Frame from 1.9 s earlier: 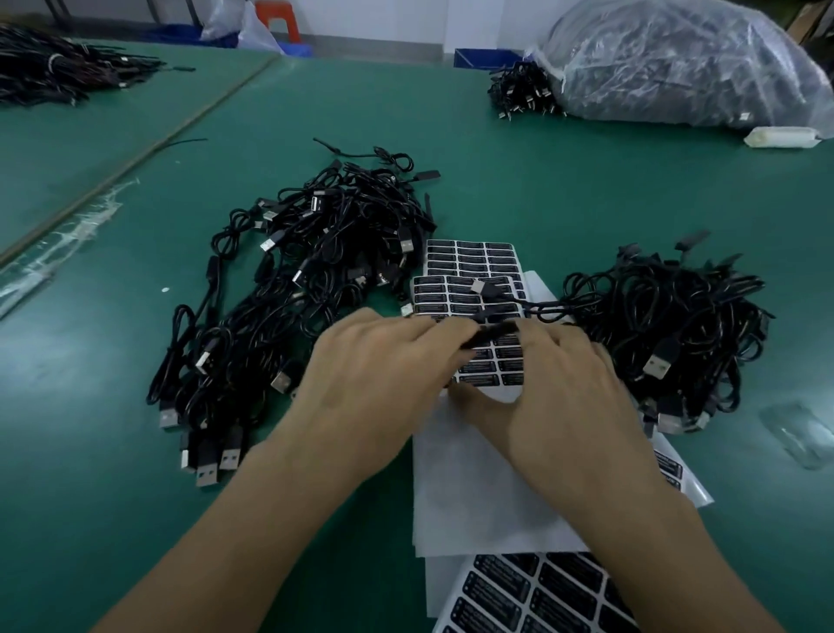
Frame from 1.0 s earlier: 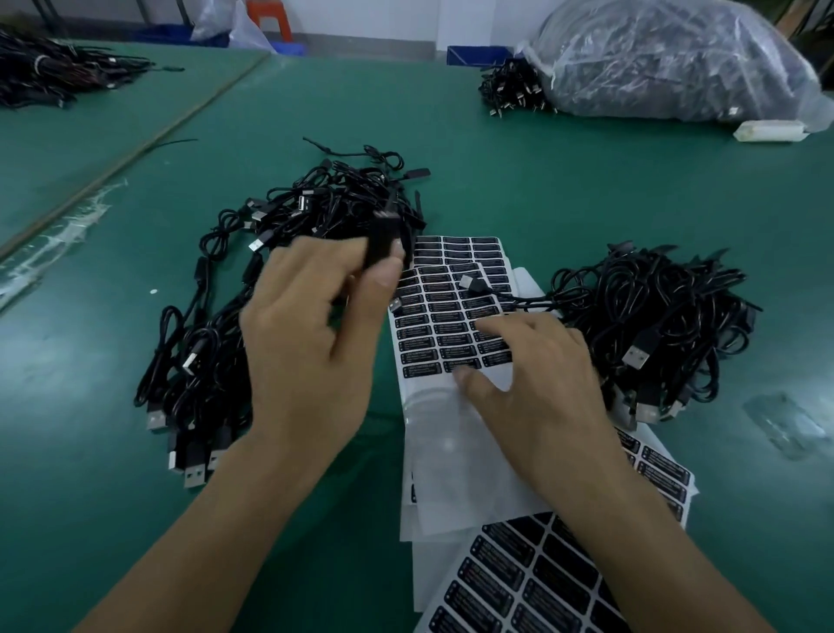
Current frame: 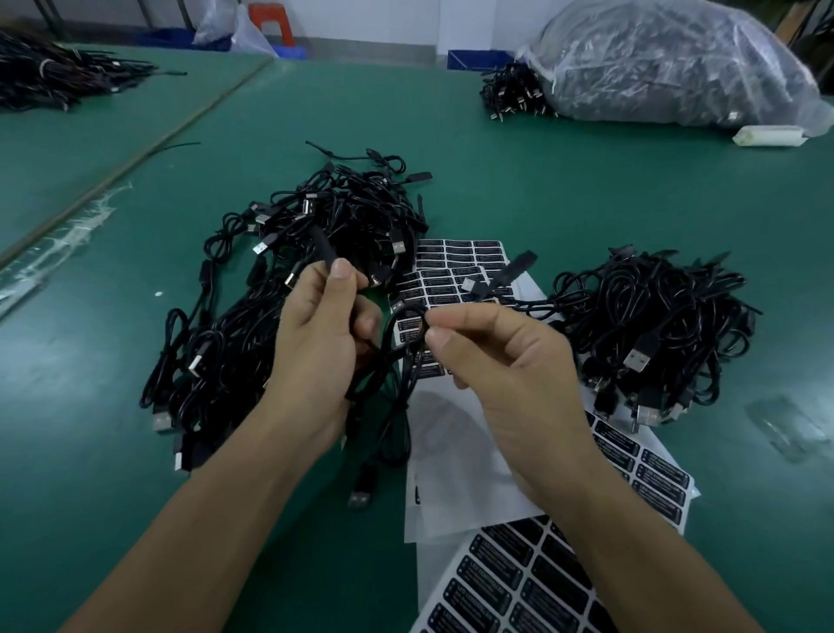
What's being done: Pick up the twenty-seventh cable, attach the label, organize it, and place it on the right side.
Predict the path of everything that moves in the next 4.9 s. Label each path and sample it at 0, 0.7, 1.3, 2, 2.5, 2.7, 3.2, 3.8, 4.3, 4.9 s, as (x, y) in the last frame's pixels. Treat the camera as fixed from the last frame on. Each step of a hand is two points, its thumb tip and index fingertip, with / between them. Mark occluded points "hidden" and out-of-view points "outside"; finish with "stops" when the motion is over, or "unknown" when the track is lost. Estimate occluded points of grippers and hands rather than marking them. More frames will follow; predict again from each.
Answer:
black bundled USB cable: (401, 352) (435, 335) (467, 285) (448, 356) (430, 401) (433, 390) (469, 316) (471, 326) (442, 307) (437, 311)
black bundled USB cable: (365, 378) (392, 368) (516, 346) hidden hidden hidden hidden hidden hidden hidden
half-used sheet of black labels: (453, 405) (453, 405) (453, 405) (453, 405) (453, 405) (453, 405) (453, 405) (469, 392) (460, 393) (456, 413)
left hand: (341, 257)/(365, 287) (412, 298)/(422, 302) (468, 323)/(470, 323) (329, 281)/(322, 255) (466, 347)/(469, 283) (457, 336)/(471, 298) (454, 322)/(461, 334) (466, 333)/(449, 362) (439, 316)/(425, 345) (479, 353)/(437, 345)
right hand: (429, 337)/(426, 324) (450, 315)/(477, 292) (486, 284)/(500, 286) (500, 295)/(509, 305) (473, 306)/(432, 277) (462, 321)/(466, 237) (468, 316)/(471, 283) (456, 375)/(489, 320) (478, 350)/(487, 304) (473, 347)/(487, 306)

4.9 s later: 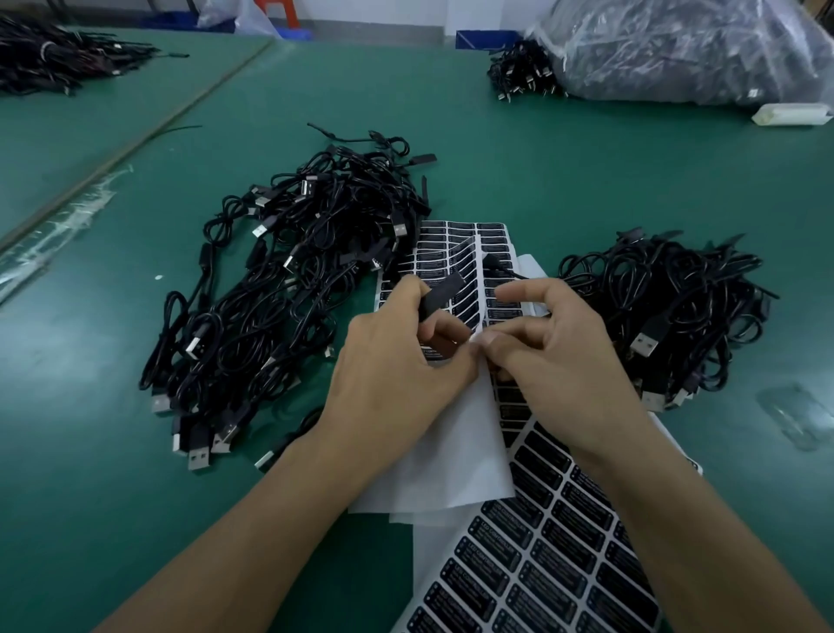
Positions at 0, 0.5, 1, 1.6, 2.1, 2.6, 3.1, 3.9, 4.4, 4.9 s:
black bundled USB cable: (439, 295) (421, 284) (360, 263) (384, 267) (403, 277) (411, 281) (460, 296) (465, 292) (469, 297) (470, 300)
half-used sheet of black labels: (456, 398) (449, 388) (440, 380) (461, 385) stops
small black label sticker: hidden (469, 329) (441, 312) (456, 328) (473, 309) (468, 304) (518, 227) (482, 282) stops
left hand: (482, 339)/(438, 330) (459, 332)/(409, 328) (413, 302)/(369, 307) (434, 311)/(387, 319) (449, 310)/(408, 323) (465, 318)/(409, 320) (450, 302)/(456, 336) (456, 302)/(471, 328) (470, 314)/(484, 332) (469, 316)/(488, 332)
right hand: (476, 333)/(490, 290) (478, 330)/(478, 281) (492, 359)/(483, 309) (436, 351)/(460, 337) (475, 308)/(465, 318) (473, 304)/(466, 318) (484, 283)/(514, 237) (484, 291)/(479, 298) stops

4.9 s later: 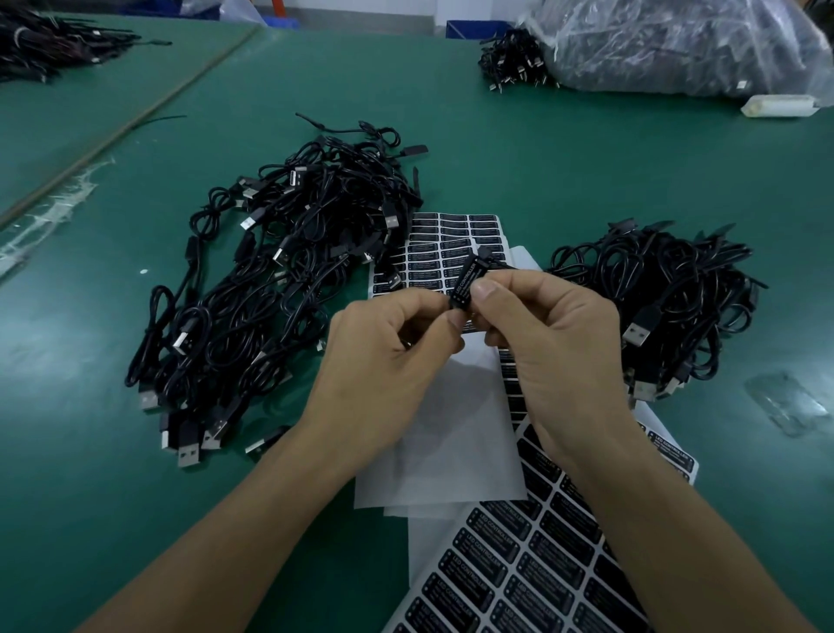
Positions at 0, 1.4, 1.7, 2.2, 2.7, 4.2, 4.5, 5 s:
left hand: (459, 307)/(478, 323) (444, 301)/(464, 326) (448, 300)/(469, 330) (458, 300)/(476, 313) (475, 318)/(480, 334) (465, 311)/(480, 317) stops
right hand: (473, 284)/(468, 287) (460, 287)/(503, 269) (462, 285)/(486, 252) (470, 282)/(484, 277) (480, 282)/(479, 283) stops

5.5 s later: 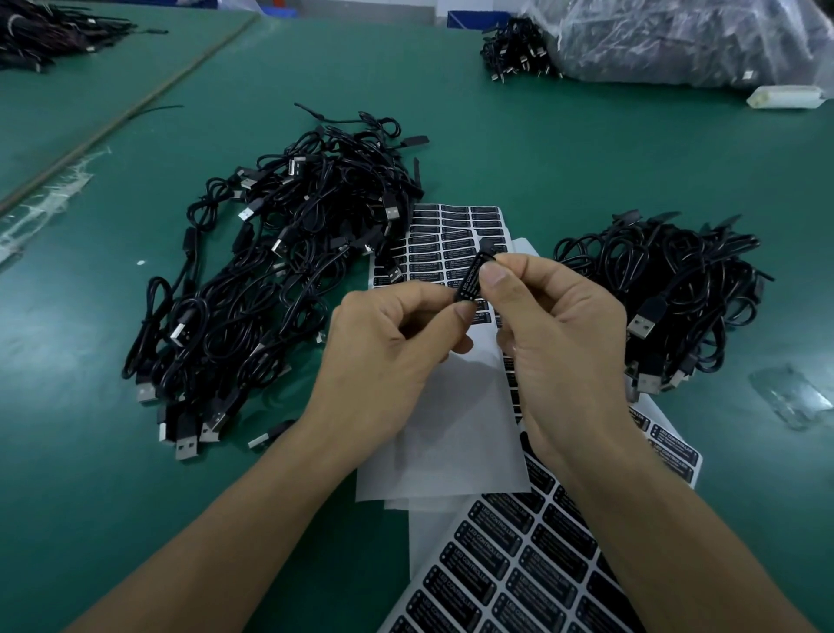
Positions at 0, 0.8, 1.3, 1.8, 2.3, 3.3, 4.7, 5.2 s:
black bundled USB cable: (467, 286) (463, 284) (464, 284) (463, 284) (462, 283) (464, 283) (435, 236) (446, 234)
small black label sticker: (473, 275) (469, 273) (472, 274) (470, 274) (468, 274) (469, 276) (439, 228) (450, 224)
left hand: (470, 303)/(485, 309) (467, 300)/(478, 314) (465, 302)/(480, 309) (463, 301)/(478, 309) (461, 300)/(478, 303) (460, 301)/(469, 327) (415, 246)/(449, 266) (430, 243)/(462, 268)
right hand: (485, 269)/(479, 276) (484, 265)/(479, 269) (485, 267)/(477, 274) (481, 269)/(476, 279) (481, 273)/(475, 280) (479, 272)/(475, 272) (430, 315)/(421, 276) (385, 343)/(375, 339)

